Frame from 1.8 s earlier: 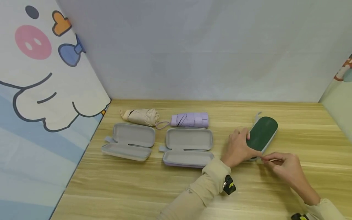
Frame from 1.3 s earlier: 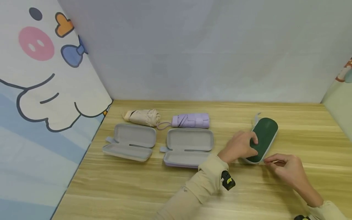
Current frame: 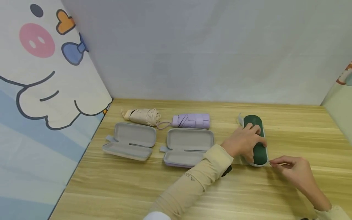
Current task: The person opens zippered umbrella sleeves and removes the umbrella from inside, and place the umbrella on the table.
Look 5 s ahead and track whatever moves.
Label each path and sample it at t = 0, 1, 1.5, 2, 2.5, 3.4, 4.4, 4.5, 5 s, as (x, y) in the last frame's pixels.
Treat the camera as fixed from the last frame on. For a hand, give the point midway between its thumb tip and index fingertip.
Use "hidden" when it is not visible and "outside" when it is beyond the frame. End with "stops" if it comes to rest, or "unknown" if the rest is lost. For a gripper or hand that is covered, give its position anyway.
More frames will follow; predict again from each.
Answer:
dark green zippered umbrella case: (255, 141) (251, 141) (249, 142) (249, 142) (248, 142) (252, 143) stops
left hand: (253, 152) (260, 150) (262, 150) (263, 148) (264, 145) (233, 140) stops
right hand: (264, 160) (267, 164) (268, 163) (268, 163) (269, 160) (277, 152) (276, 153) (276, 154) (268, 154)

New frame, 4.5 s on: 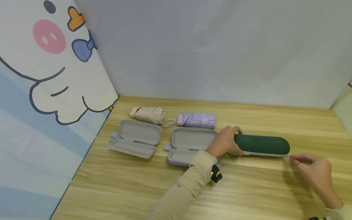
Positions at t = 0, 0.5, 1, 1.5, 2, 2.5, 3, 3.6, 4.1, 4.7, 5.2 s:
dark green zippered umbrella case: (258, 145) (258, 144) (257, 144) (258, 144) (259, 144) (259, 144) (259, 144) (259, 145) (262, 144) (266, 150) (265, 158)
dark green folded umbrella: hidden hidden hidden hidden hidden hidden hidden hidden hidden (267, 141) (264, 149)
left hand: (237, 142) (236, 141) (236, 141) (236, 141) (237, 141) (237, 141) (237, 141) (238, 141) (240, 139) (241, 144) (241, 156)
right hand: (283, 157) (274, 157) (269, 156) (261, 154) (257, 154) (252, 154) (247, 154) (245, 154) (252, 152) (285, 141) (273, 145)

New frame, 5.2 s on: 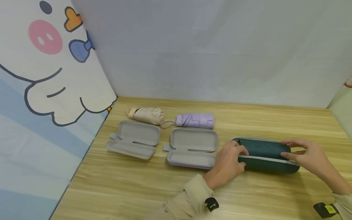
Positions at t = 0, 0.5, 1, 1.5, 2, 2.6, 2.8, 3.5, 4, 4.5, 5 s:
dark green folded umbrella: (264, 149) (261, 148) (260, 148) (261, 149) (267, 148) (272, 134) (271, 131) (262, 125) (257, 125) stops
left hand: (240, 156) (237, 165) (236, 168) (237, 168) (237, 167) (236, 167) (236, 167) (236, 167) (235, 167) (237, 164) (231, 149)
right hand: (272, 145) (267, 149) (264, 149) (268, 148) (277, 147) (282, 136) (281, 132) (269, 124) (262, 123) (262, 124) (273, 126)

